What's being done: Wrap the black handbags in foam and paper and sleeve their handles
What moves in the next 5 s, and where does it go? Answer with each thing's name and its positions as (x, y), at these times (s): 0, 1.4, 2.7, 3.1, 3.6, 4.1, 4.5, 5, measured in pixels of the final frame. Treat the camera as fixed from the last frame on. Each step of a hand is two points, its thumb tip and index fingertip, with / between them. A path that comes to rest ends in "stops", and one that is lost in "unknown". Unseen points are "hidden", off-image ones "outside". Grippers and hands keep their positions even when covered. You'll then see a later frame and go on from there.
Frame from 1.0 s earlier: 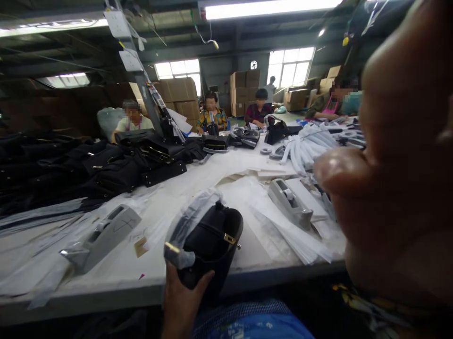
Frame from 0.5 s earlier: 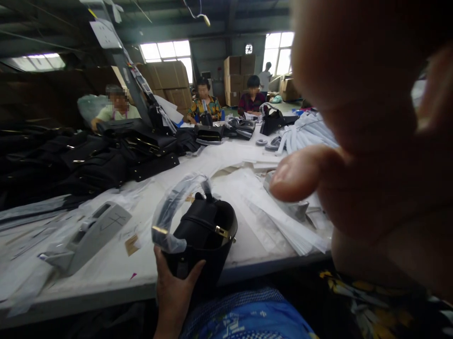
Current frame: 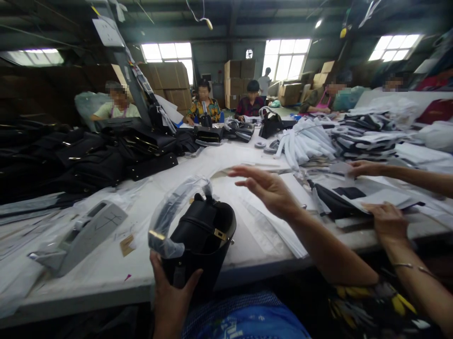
thin white paper sheet: hidden (207, 159) (207, 159) (207, 159) (178, 169) (171, 175) (194, 239) (198, 244)
left hand: (197, 260)/(151, 249) (197, 265)/(213, 245) unknown

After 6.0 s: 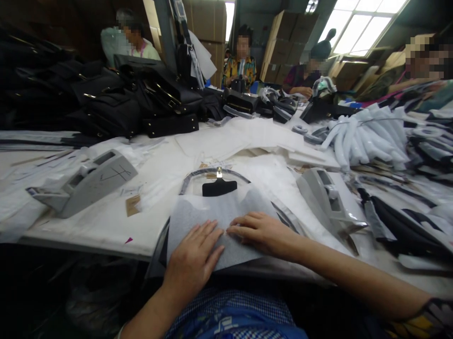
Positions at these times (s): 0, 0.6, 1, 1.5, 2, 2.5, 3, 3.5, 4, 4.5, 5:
black handbag: (221, 231) (222, 232) (221, 232) (222, 229) (220, 227) (220, 229) (221, 229) (222, 229) (222, 227) (222, 215) (221, 203)
thin white paper sheet: (221, 226) (222, 227) (221, 228) (222, 225) (220, 217) (220, 219) (220, 222) (221, 223) (222, 217) (221, 192) (221, 184)
left hand: (219, 247)/(223, 230) (220, 246)/(224, 232) (220, 247)/(224, 233) (221, 247)/(225, 233) (221, 252)/(225, 233) (217, 254)/(226, 234) (219, 253)/(226, 235) (219, 255)/(228, 236) (216, 258)/(223, 228) (201, 228)/(209, 218) (210, 203)/(208, 202)
right hand: (241, 241)/(226, 230) (244, 243)/(227, 236) (241, 243)/(227, 234) (244, 243)/(226, 231) (243, 240)/(226, 231) (245, 244)/(226, 234) (245, 243)/(229, 236) (244, 243)/(226, 232) (246, 245)/(230, 220) (242, 226)/(234, 205) (243, 199)/(240, 201)

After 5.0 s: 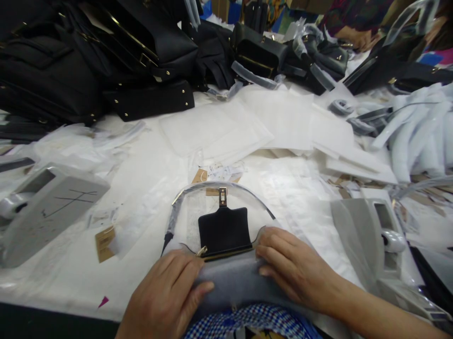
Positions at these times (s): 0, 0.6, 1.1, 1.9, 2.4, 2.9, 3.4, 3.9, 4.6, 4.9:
black handbag: (226, 273) (225, 271) (231, 287) (231, 291) (236, 301) (231, 311) (226, 316) (225, 317) (223, 325) (226, 319)
thin white paper sheet: (228, 281) (228, 278) (235, 295) (236, 297) (239, 311) (233, 323) (232, 322) (233, 322) (232, 320) (227, 320)
left hand: (209, 282)/(207, 265) (215, 260)/(218, 246) (227, 328)/(238, 288) (230, 335)/(239, 289) outside/(228, 300) outside/(232, 319) outside/(230, 320) outside/(230, 319) outside/(231, 319) outside/(230, 320)
right hand: (260, 266)/(254, 260) (250, 245)/(229, 231) (248, 244)/(231, 231) (225, 216)/(223, 200) (247, 304)/(227, 302) (248, 312)/(231, 308) (233, 331)/(226, 321) (236, 320)/(219, 312) (239, 308)/(223, 299) outside/(221, 335)

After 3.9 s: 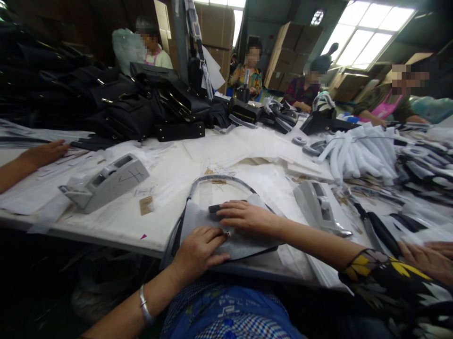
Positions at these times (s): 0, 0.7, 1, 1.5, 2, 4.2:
black handbag: (225, 231) (224, 232) (226, 233) (225, 233) (227, 231) (231, 216)
thin white paper sheet: (230, 237) (230, 236) (226, 238) (227, 238) (228, 235) (231, 220)
left hand: (229, 256)/(228, 237) (229, 256)/(229, 237) (229, 257)/(228, 238) (227, 258)/(230, 239) (229, 259)/(232, 244) (226, 240)/(235, 227)
right hand: (232, 229)/(222, 225) (233, 214)/(225, 212) (232, 244)/(223, 237) (234, 242)/(227, 239) (231, 237)/(226, 236) (332, 165)/(324, 157)

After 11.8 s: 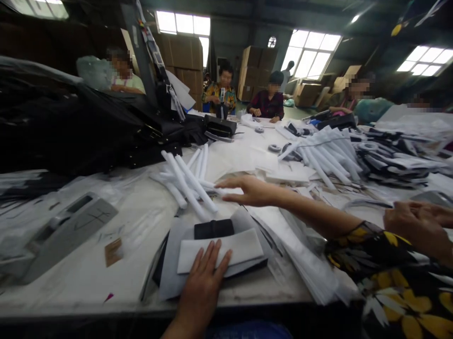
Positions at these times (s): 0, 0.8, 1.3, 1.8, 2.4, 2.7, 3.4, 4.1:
white rectangular foam pad: (219, 250) (210, 256) (222, 252) (220, 255) (220, 252) stops
white foam tube: hidden (147, 219) (147, 219) (142, 200) (247, 286) (223, 286) (201, 293) (201, 293)
left hand: (211, 270)/(232, 252) (213, 276)/(228, 259) (208, 278)/(228, 259) (211, 277)/(229, 259) (215, 275)/(228, 255) (217, 281)/(228, 253) (234, 269)/(240, 249) (227, 271)/(239, 254)
right hand: (223, 201)/(213, 188) (241, 268)/(228, 260) (203, 187)/(200, 183) (174, 212)/(168, 202) (272, 280)/(255, 274) (248, 279)/(239, 275) (256, 266)/(243, 259) (265, 284)/(265, 275)

